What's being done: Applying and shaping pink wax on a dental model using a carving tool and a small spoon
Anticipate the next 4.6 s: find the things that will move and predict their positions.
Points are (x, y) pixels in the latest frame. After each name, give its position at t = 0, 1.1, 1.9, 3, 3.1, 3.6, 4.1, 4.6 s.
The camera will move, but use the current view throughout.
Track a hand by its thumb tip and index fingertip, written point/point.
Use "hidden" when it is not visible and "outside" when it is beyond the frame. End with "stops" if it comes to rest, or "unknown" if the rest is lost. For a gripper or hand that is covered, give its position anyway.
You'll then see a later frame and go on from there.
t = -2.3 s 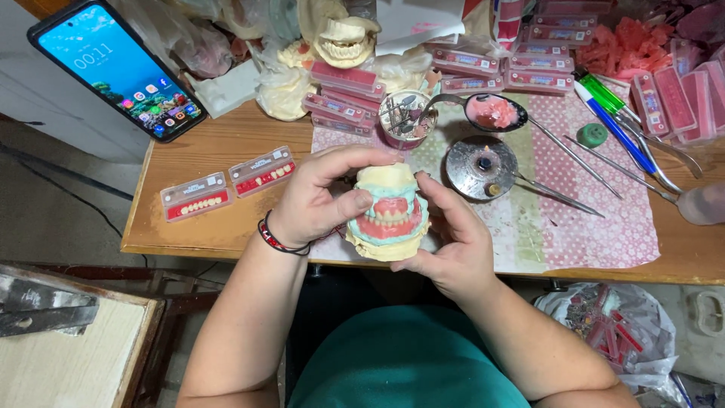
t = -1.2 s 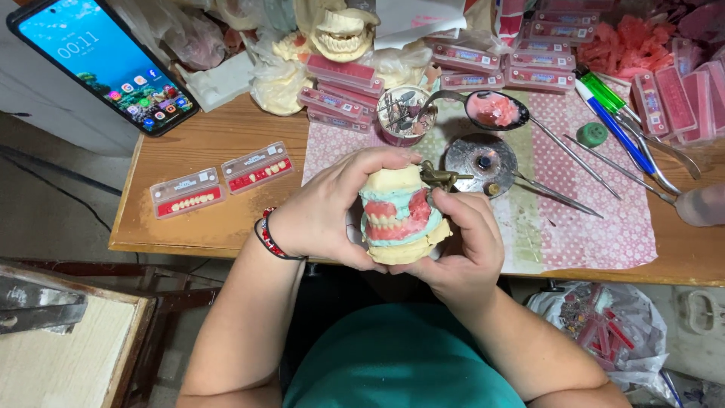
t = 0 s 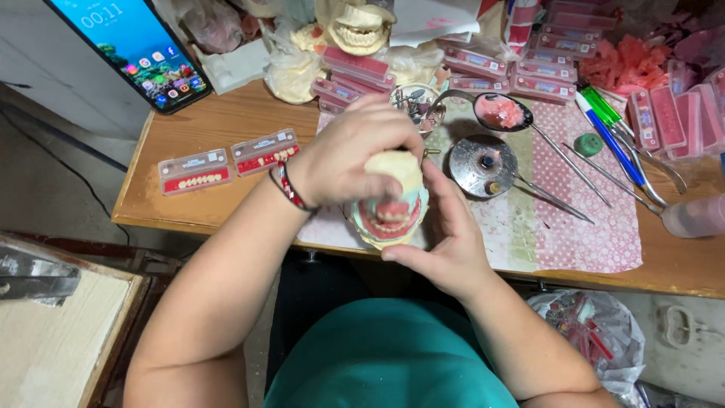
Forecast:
dental model on hinged articulator: (390, 198) (375, 167) stops
left hand: (397, 191)/(412, 162) (384, 82)/(375, 110) (387, 80)/(372, 113) (379, 79)/(370, 123) (379, 79)/(372, 123) (378, 82)/(380, 129) stops
right hand: (388, 254)/(428, 165) (391, 225)/(381, 217) (389, 224)/(378, 217) (385, 227)/(376, 222) (385, 225)/(376, 221) (387, 229)/(378, 217) (385, 228)/(384, 220) (386, 226)/(386, 222)

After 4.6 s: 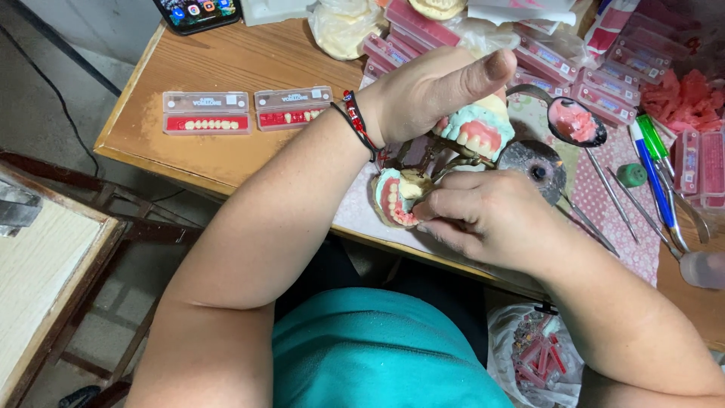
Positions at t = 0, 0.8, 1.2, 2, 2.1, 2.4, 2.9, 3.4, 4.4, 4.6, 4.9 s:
dental model on hinged articulator: (439, 158) (431, 141) (438, 179) (441, 181) (441, 182) (442, 181) (427, 171) (446, 192) (433, 198) stops
metal wax carving tool: (583, 223) (583, 223) (583, 223) (583, 223) (583, 223) (583, 223) (583, 223) (583, 223) (585, 224) (627, 216) (653, 217)
left hand: (510, 61)/(457, 113) outside/(482, 59) (490, 120)/(466, 133) (450, 230)/(456, 110) (450, 228)/(455, 113) (455, 229)/(452, 112) (438, 222)/(407, 101) (451, 227)/(437, 133) (421, 261)/(417, 143) (421, 260)/(412, 145) (427, 257)/(406, 145)
right hand: (423, 225)/(422, 219) (432, 248)/(453, 160) (441, 246)/(446, 169) (461, 245)/(451, 166) (463, 246)/(451, 167) (464, 245)/(457, 159) (655, 130)/(703, 109) (621, 105)/(614, 111) (603, 243)/(605, 246) (609, 244)/(594, 228) (648, 220)/(626, 199)

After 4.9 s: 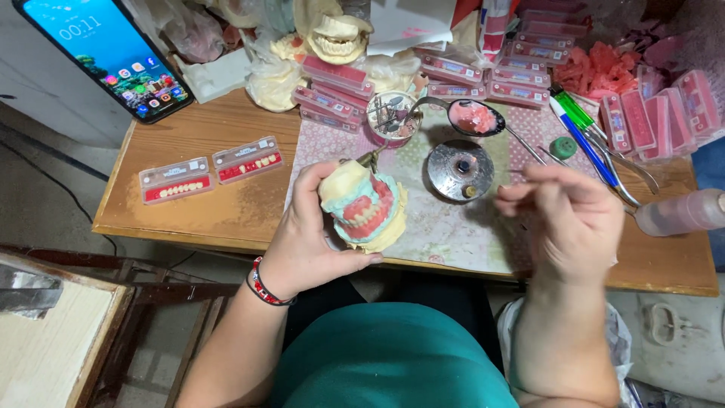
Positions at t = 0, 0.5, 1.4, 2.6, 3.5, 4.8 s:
dental model on hinged articulator: (364, 206) (377, 188) (383, 192) stops
metal wax carving tool: (553, 181) (547, 173) (539, 169) (544, 157) (535, 166) (466, 198)
left hand: (377, 259)/(332, 169) (402, 244)/(330, 147) (404, 246)/(349, 156) (405, 246)/(352, 156) (408, 244)/(354, 158) (408, 241)/(363, 159)
right hand: (545, 185)/(529, 171) (549, 166)/(527, 166) (560, 167)/(528, 167) (555, 159)/(536, 149) (559, 167)/(537, 167) (495, 198)/(475, 200)

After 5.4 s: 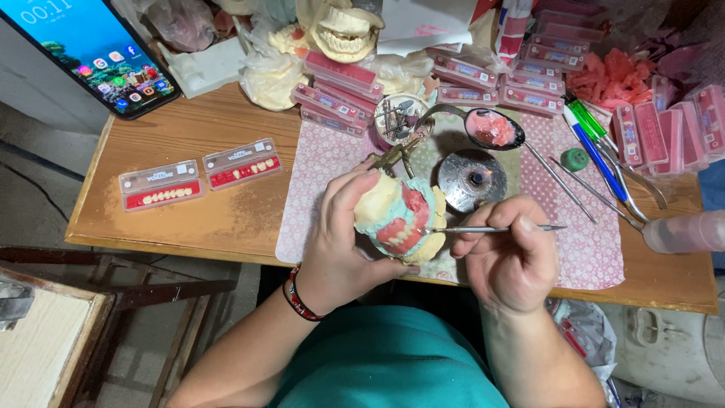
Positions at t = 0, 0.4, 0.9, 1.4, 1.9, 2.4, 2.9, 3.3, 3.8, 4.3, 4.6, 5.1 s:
metal wax carving tool: (495, 229) (506, 233) (510, 243) (512, 237) (553, 201) (553, 202) (557, 202) (550, 214) (505, 253) stops
left hand: (418, 267)/(371, 177) (419, 266)/(371, 179) (420, 266)/(371, 178) (419, 267)/(369, 180) (417, 268)/(368, 179) (415, 268)/(368, 178) (417, 267)/(370, 177) (423, 271)/(377, 183) stops
right hand: (519, 223)/(496, 225) (527, 230)/(505, 229) (532, 244)/(511, 241) (537, 238)/(511, 234) (565, 189)/(540, 191) (570, 188)/(541, 190) (571, 189)/(545, 190) (575, 206)/(546, 205) (521, 262)/(501, 249) (517, 264)/(495, 255) (522, 265)/(497, 253) (517, 263)/(495, 248)

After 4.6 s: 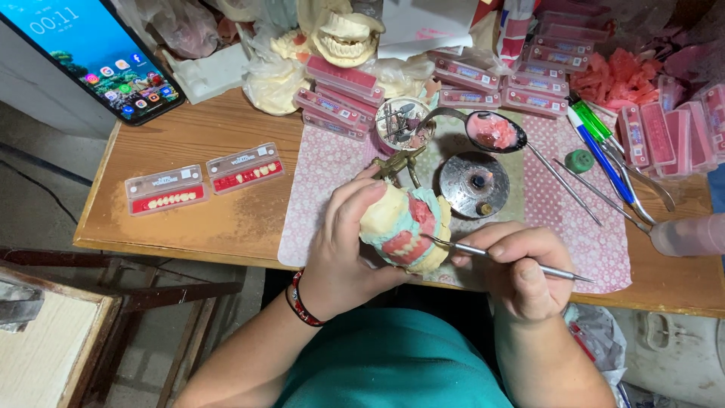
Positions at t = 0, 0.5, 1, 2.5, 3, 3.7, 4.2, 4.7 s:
metal wax carving tool: (505, 257) (504, 255) (593, 204) (534, 231) (503, 245) (498, 237) (498, 238) (493, 254)
right hand: (522, 269)/(498, 256) (518, 266)/(496, 251) (610, 188)/(580, 188) (564, 223)/(532, 227) (524, 247)/(500, 240) (531, 234)/(495, 230) (534, 234)/(495, 231) (519, 250)/(486, 246)

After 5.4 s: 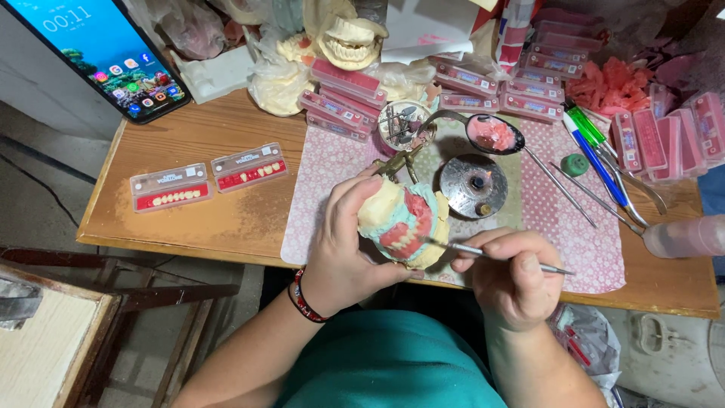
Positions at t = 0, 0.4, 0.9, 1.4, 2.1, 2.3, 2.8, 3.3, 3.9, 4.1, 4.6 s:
metal wax carving tool: (496, 256) (501, 258) (495, 264) (581, 203) (556, 180) (553, 178) (552, 174) (553, 196) (551, 195) (550, 196) (499, 248)
right hand: (522, 257)/(492, 252) (527, 259)/(498, 254) (520, 270)/(490, 260) (583, 183)/(561, 181) (571, 174)/(547, 169) (565, 174)/(544, 165) (573, 171)/(545, 162) (575, 187)/(543, 188) (578, 187)/(548, 189) (576, 187)/(547, 189) (532, 248)/(502, 247)

